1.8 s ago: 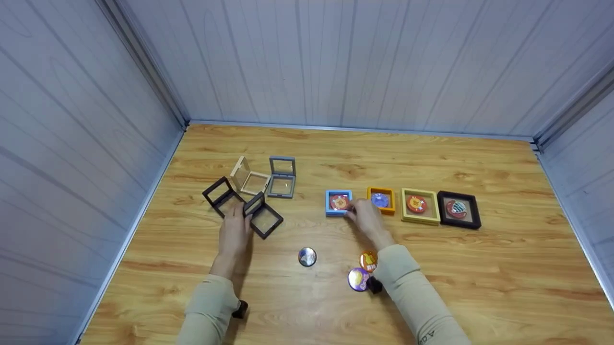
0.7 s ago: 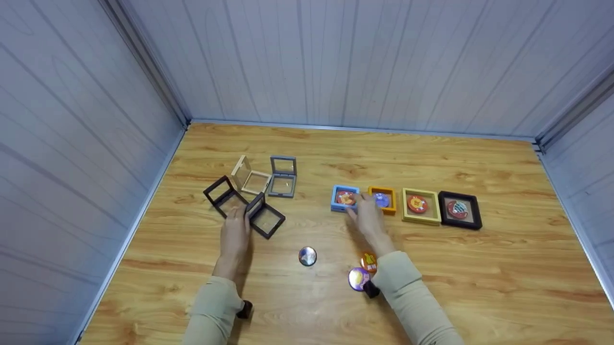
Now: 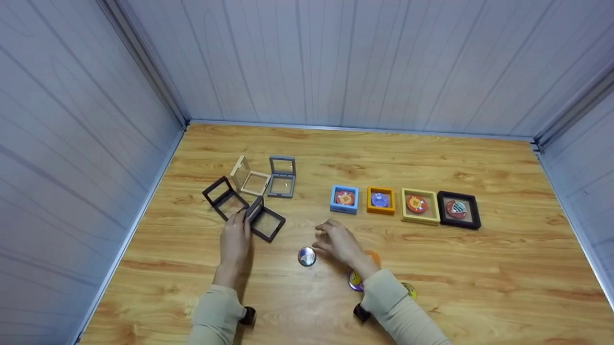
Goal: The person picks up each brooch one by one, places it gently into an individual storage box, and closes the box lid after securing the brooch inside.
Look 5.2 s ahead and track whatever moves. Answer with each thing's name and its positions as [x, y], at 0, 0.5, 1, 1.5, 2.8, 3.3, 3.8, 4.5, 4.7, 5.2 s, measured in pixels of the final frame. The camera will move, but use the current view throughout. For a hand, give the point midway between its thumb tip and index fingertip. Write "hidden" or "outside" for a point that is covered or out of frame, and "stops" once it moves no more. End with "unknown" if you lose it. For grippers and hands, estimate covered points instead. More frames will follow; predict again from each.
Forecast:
black hinged display box: [265, 219] [267, 223] [271, 228] [279, 234] [299, 243] [304, 245] stops
left hand: [243, 213] [246, 217] [251, 223] [260, 229] [283, 239] [288, 241] stops
right hand: [312, 235] [301, 248] [299, 255] [305, 254] [300, 242] [301, 244] [302, 246] [306, 245] [311, 244] [318, 246]

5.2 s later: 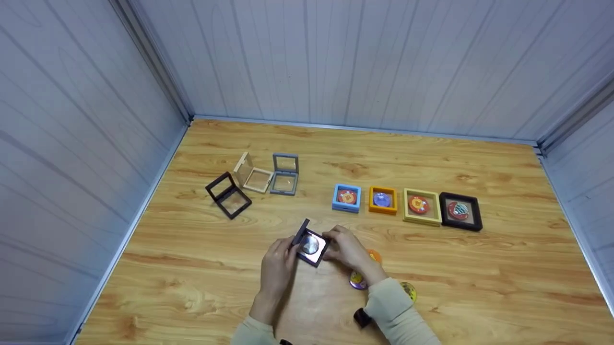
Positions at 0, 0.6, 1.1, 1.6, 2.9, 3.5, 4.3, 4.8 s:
black hinged display box: [310, 244] [311, 245] [312, 245] [313, 246] [312, 246] [324, 238] [353, 230] [372, 233]
dark shiny round brooch: [310, 245] [310, 246] [310, 245] [311, 246] [313, 246] [326, 238] [354, 230] [373, 233]
left hand: [294, 240] [304, 248] [313, 257] [315, 262] [314, 260] [306, 257] [269, 227] [232, 199]
right hand: [319, 244] [319, 245] [319, 246] [320, 245] [321, 248] [332, 241] [359, 239] [377, 243]

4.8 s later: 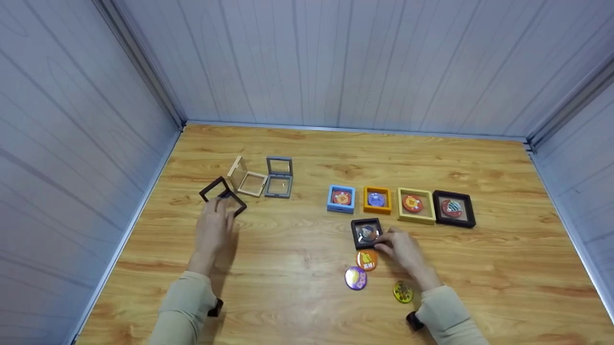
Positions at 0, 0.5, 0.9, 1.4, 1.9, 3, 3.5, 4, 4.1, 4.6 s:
black hinged display box: [367, 233] [381, 236] [396, 240] [414, 245] [434, 247] [458, 248] stops
dark shiny round brooch: [368, 233] [382, 236] [397, 239] [415, 245] [435, 247] [458, 248] stops
black hinged display box: [223, 198] [223, 198] [223, 198] [222, 200] [223, 202] [251, 223] [274, 230] [290, 238] [293, 241] [312, 246]
left hand: [226, 204] [201, 188] [197, 189] [200, 190] [200, 194] [228, 216] [252, 223] [271, 232] [274, 234] [292, 238]
right hand: [372, 243] [386, 247] [401, 250] [419, 256] [440, 259] [464, 259] [471, 259] [473, 255] [469, 255] [429, 253]

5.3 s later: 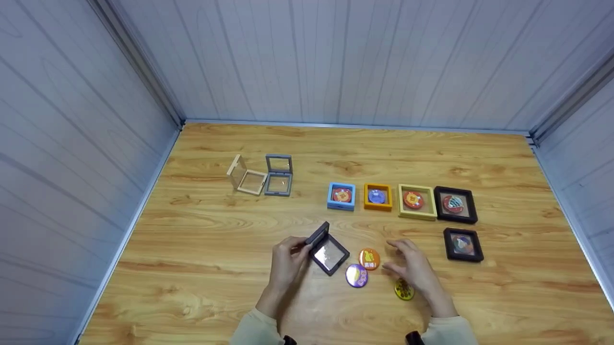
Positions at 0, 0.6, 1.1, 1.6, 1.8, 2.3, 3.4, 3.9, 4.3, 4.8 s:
orange round brooch: [369, 259] [369, 259] [370, 257] [368, 255] [364, 254] [345, 255] [334, 255] stops
right hand: [383, 252] [367, 253] [365, 255] [364, 254] [359, 254] [339, 253] [329, 254] [336, 250] [344, 252] [346, 254]

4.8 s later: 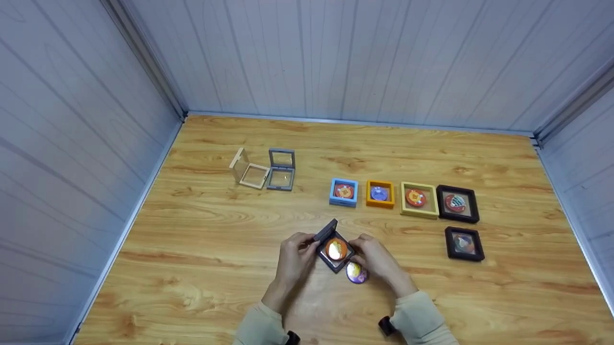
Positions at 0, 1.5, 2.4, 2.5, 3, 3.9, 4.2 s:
black hinged display box: [334, 247] [336, 249] [338, 250] [338, 250] [337, 250] [344, 245] [352, 244]
orange round brooch: [337, 249] [336, 249] [339, 249] [339, 249] [338, 249] [346, 245] [353, 243]
left hand: [315, 238] [331, 260] [336, 266] [335, 266] [334, 267] [325, 252] [312, 241]
right hand: [347, 250] [349, 252] [347, 250] [347, 250] [348, 250] [355, 250] [362, 249]

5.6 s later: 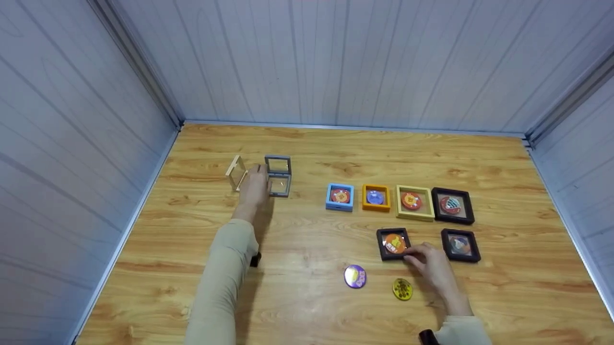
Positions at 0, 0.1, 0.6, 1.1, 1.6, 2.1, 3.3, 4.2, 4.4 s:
black hinged display box: [393, 243] [397, 244] [409, 246] [417, 245] stops
orange round brooch: [394, 243] [398, 244] [409, 246] [417, 245] stops
grey hinged display box: [278, 176] [278, 176] [278, 176] [280, 176] [283, 177] [286, 176] [291, 197] [301, 217] [304, 220]
left hand: [265, 172] [265, 169] [266, 157] [270, 159] [268, 163] [268, 166] [275, 186] [282, 206] [284, 209]
right hand: [402, 254] [405, 254] [417, 256] [424, 256] [427, 255] [427, 255] [406, 249] [370, 262] [364, 264]

